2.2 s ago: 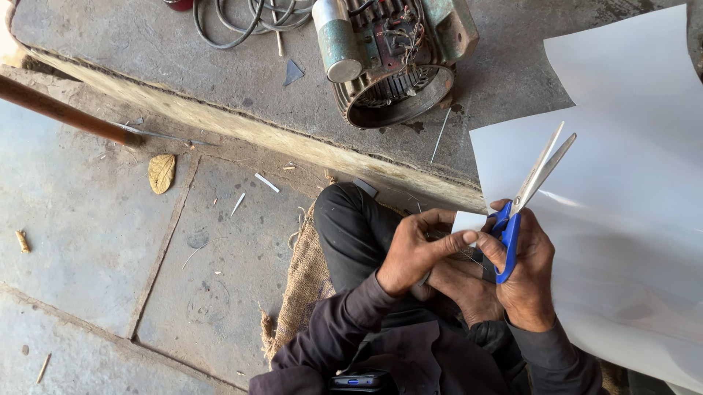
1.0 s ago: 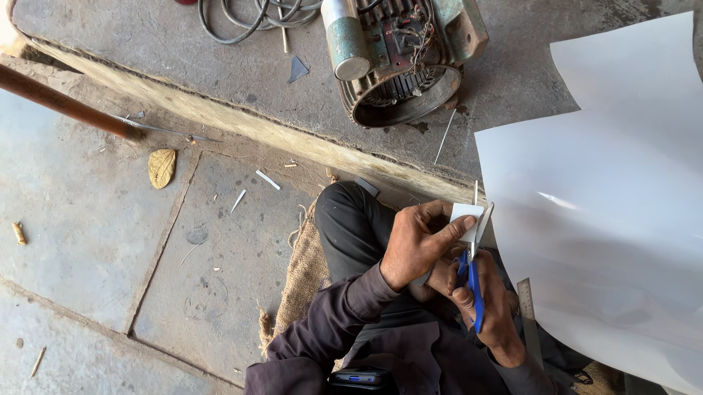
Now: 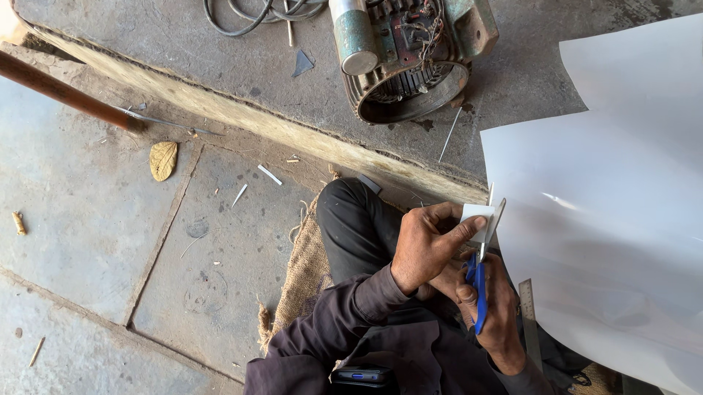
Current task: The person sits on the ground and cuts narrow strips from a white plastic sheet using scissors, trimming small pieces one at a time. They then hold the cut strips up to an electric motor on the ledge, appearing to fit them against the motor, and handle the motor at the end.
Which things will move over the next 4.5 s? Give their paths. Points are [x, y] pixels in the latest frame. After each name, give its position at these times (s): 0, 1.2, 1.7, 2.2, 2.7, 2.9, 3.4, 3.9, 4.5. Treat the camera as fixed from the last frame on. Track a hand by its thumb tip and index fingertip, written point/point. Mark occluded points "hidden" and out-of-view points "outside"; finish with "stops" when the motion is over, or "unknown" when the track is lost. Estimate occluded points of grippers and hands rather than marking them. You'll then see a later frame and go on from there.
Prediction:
blue-handled scissors: [481, 258] [482, 258] [478, 274] [470, 291] [471, 273] stops
small white plastic strip: [477, 223] [473, 225] [462, 232] [468, 242] [469, 239] [474, 232] [477, 232] [475, 226] [441, 229]
left hand: [480, 224]/[476, 222] [476, 225]/[472, 229] [462, 230]/[469, 234] [453, 241]/[470, 204] [449, 266]/[438, 187] [459, 252]/[462, 230] [453, 243]/[466, 230] [443, 237]/[446, 227] [425, 231]/[433, 202]
right hand: [463, 284]/[466, 259] [457, 283]/[468, 261] [464, 301]/[490, 270] [481, 326]/[480, 296] [475, 239]/[474, 236] [489, 226]/[480, 226] [492, 223]/[493, 212] [492, 228]/[506, 200] [434, 244]/[439, 219]

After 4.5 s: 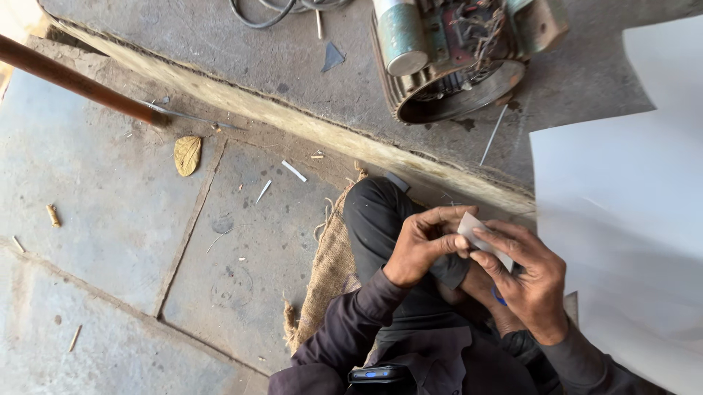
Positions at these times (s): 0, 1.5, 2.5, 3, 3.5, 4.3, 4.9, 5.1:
small white plastic strip: [483, 239] [479, 121] [468, 133] hidden hidden [473, 129] [474, 150] [461, 203]
left hand: [465, 241]/[474, 209] [414, 190]/[422, 182] [417, 194]/[426, 186] [417, 193]/[427, 185] [417, 193]/[427, 185] [417, 193]/[427, 186] [416, 192]/[425, 184] [426, 205]/[439, 194]
right hand: [476, 255]/[481, 228] [469, 113]/[471, 106] [459, 119]/[469, 108] [462, 120]/[461, 99] [463, 110]/[467, 104] [468, 123]/[470, 107] [462, 158]/[476, 144] [446, 205]/[468, 182]

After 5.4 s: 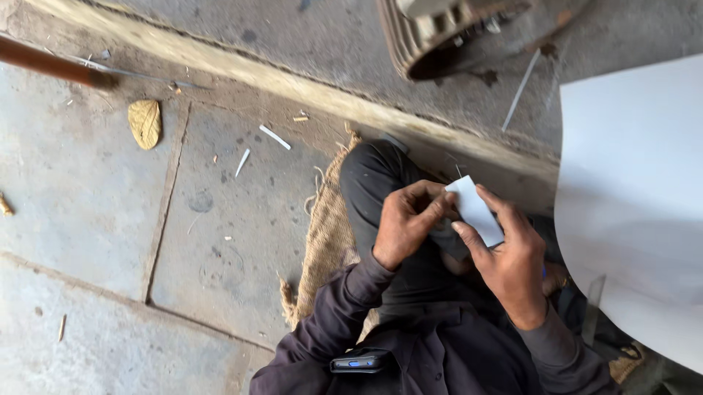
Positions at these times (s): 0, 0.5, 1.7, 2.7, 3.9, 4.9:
blue-handled scissors: hidden hidden [595, 296] [559, 261] [559, 258] [554, 254]
small white plastic strip: [475, 211] [485, 218] [541, 156] [568, 176] [573, 174] [580, 179]
left hand: [450, 199]/[454, 196] [480, 241]/[482, 213] [541, 198]/[526, 204] [559, 213]/[549, 207] [563, 214]/[548, 205] [562, 216]/[551, 194]
right hand: [465, 221]/[482, 191] [507, 238]/[509, 215] [556, 341]/[528, 267] [531, 293]/[516, 235] [529, 285]/[520, 236] [519, 277]/[515, 238]

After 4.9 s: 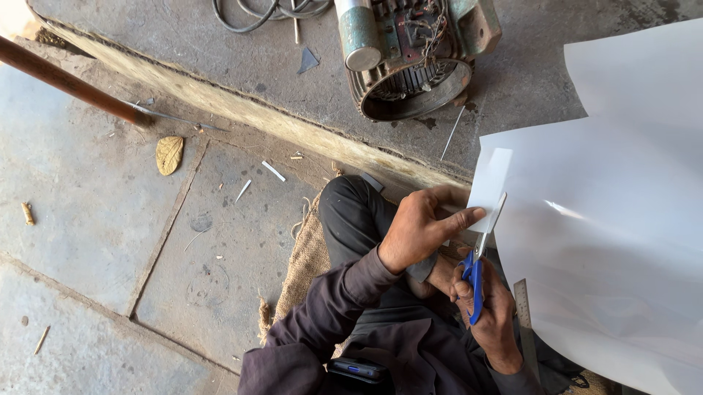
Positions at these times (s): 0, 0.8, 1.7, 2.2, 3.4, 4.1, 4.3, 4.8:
blue-handled scissors: [479, 255] [465, 268] [469, 251] [480, 246] [478, 247] [485, 243] stops
small white plastic strip: [488, 190] [473, 174] [474, 180] [488, 194] [488, 183] [492, 190] stops
left hand: [475, 217]/[471, 204] [463, 207]/[470, 178] [463, 212]/[472, 182] [476, 227]/[486, 197] [475, 218]/[485, 188] [479, 225]/[488, 193] stops
right hand: [459, 282]/[460, 253] [466, 300]/[443, 268] [457, 285]/[449, 240] [475, 277]/[457, 242] [477, 283]/[457, 244] [479, 277]/[460, 240] [475, 277]/[462, 238] [471, 275]/[464, 244]

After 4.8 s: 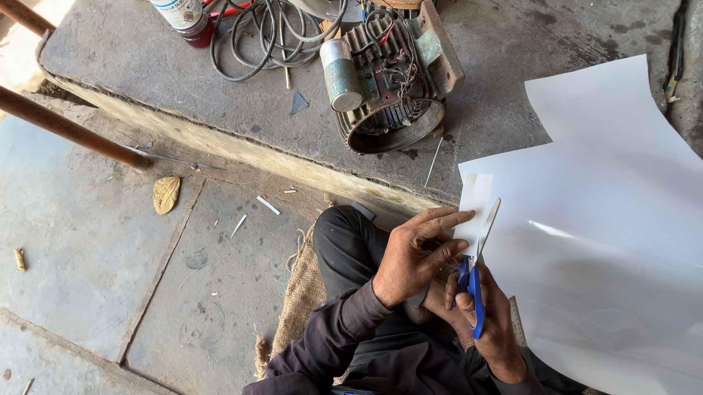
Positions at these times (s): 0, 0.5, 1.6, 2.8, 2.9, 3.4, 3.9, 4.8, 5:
blue-handled scissors: [475, 263] [475, 262] [480, 265] [542, 212] [536, 207] [546, 224] [501, 243] [455, 270] [458, 267]
small white plastic strip: [473, 214] [475, 215] [474, 230] [473, 252] [470, 258] [474, 217] [455, 208] [454, 199] [455, 198]
left hand: [464, 249]/[471, 215] [465, 249]/[472, 215] [474, 244]/[477, 209] [470, 265]/[456, 181] [462, 263]/[450, 182] [451, 249]/[450, 229] [449, 221]/[452, 200] [455, 242]/[454, 187] [454, 242]/[455, 188]
right hand: [461, 296]/[453, 266] [456, 290]/[453, 270] [470, 296]/[454, 257] [497, 245]/[514, 212] [500, 242]/[513, 210] [501, 242]/[516, 220] [475, 269]/[480, 242] [449, 302]/[437, 281] [450, 303]/[441, 275]

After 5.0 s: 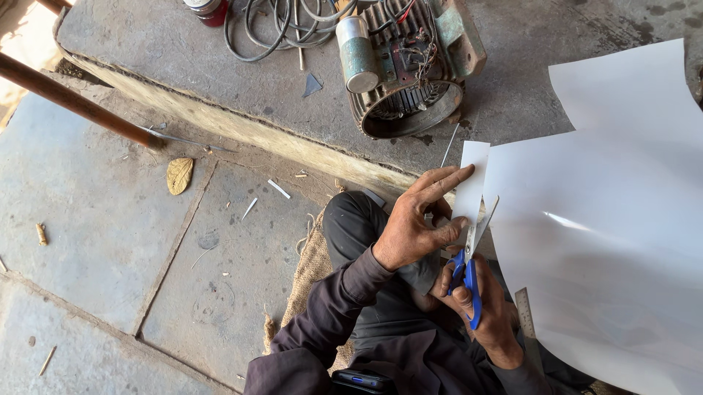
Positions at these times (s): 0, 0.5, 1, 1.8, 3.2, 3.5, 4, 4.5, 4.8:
left hand: [467, 228]/[471, 173] [471, 230]/[473, 171] [472, 232]/[472, 174] [471, 230]/[474, 174] [473, 227]/[481, 185] stops

